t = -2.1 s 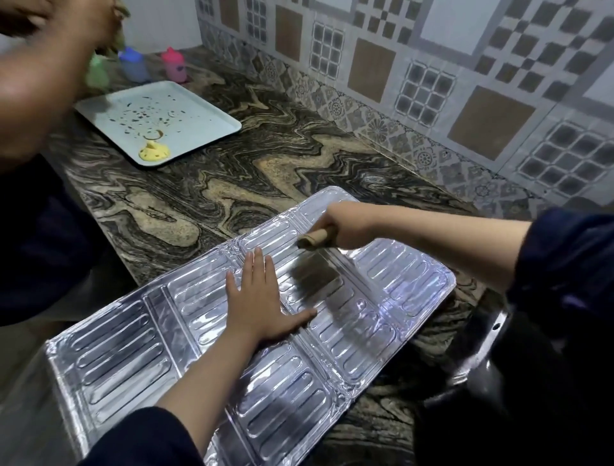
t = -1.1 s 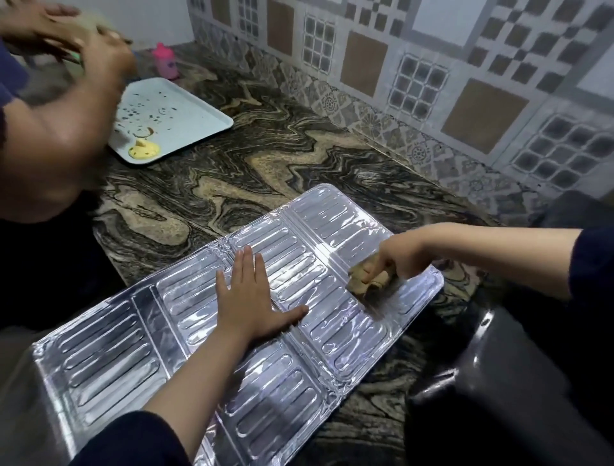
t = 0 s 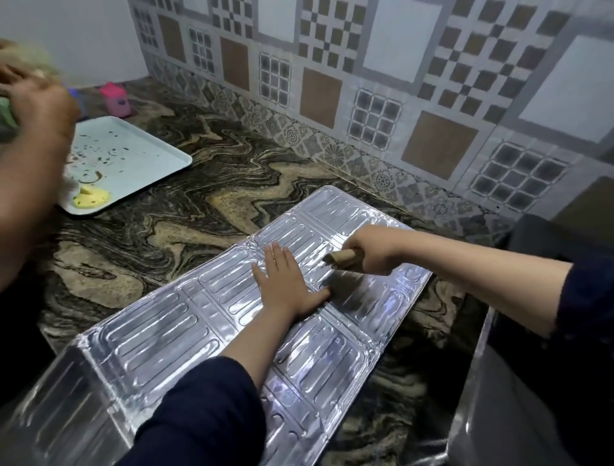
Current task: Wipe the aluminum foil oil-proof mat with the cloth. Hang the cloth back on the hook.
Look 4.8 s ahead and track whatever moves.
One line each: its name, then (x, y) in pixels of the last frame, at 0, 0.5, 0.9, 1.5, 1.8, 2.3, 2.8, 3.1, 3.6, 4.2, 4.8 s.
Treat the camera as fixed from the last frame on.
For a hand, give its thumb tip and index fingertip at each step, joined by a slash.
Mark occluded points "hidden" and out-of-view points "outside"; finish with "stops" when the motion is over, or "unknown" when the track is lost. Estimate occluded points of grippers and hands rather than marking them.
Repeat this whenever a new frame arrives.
brown cloth: (345, 258) (380, 253) (423, 255) hidden hidden hidden outside outside outside outside outside
left hand: (331, 287)/(283, 245) (340, 245)/(304, 223) (380, 256)/(381, 237) outside outside unknown
right hand: (371, 258)/(354, 266) (394, 252)/(375, 249) (417, 245)/(411, 227) outside unknown

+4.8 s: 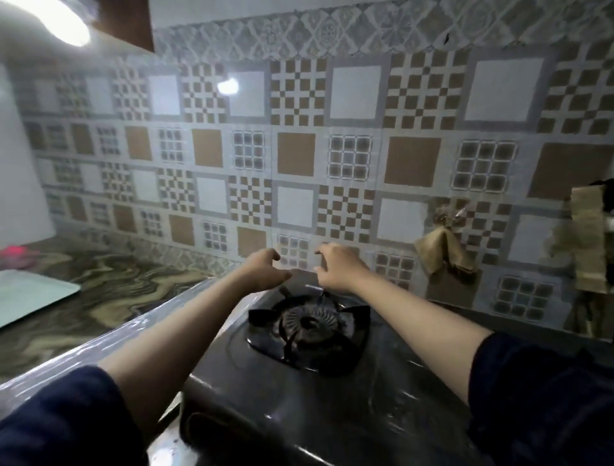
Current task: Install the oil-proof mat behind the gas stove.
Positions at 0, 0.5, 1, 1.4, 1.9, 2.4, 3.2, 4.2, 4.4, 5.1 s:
aluminum foil oil-proof mat: (125, 341) (125, 341) (32, 417) (24, 414) (16, 388) (78, 269) (267, 228) (305, 224) (308, 237) (321, 245)
left hand: (291, 271)/(277, 256) (53, 369)/(37, 364) outside outside outside outside (193, 216)/(200, 208) (235, 217)/(239, 215) (240, 231)/(246, 229) (250, 237)/(258, 236)
right hand: (316, 269)/(318, 254) (121, 333)/(127, 323) (59, 401)/(57, 366) (74, 377)/(66, 343) (74, 301)/(96, 286) (132, 194)/(145, 195) (283, 197)/(284, 202) (357, 191)/(346, 186) (361, 219)/(347, 214) (368, 237)/(358, 237)

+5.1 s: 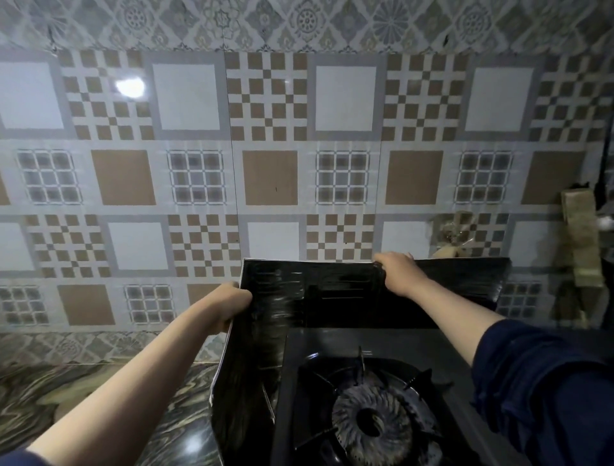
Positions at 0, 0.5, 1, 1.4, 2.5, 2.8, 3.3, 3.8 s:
aluminum foil oil-proof mat: (347, 295) (369, 288) (375, 290) (373, 286) (383, 286) (382, 282) (384, 282) (390, 285)
left hand: (245, 304)/(251, 298) (273, 287)/(281, 286) (298, 285)/(305, 285) (287, 281)/(292, 282) (269, 326)/(263, 330) (283, 319)/(263, 332) (274, 320)/(273, 329) (271, 318)/(252, 324)
right hand: (390, 270)/(377, 271) (418, 254)/(406, 253) (406, 264)/(387, 256) (403, 250)/(390, 248) (314, 278)/(295, 240) (303, 290)/(279, 259) (303, 286)/(278, 257) (296, 286)/(283, 257)

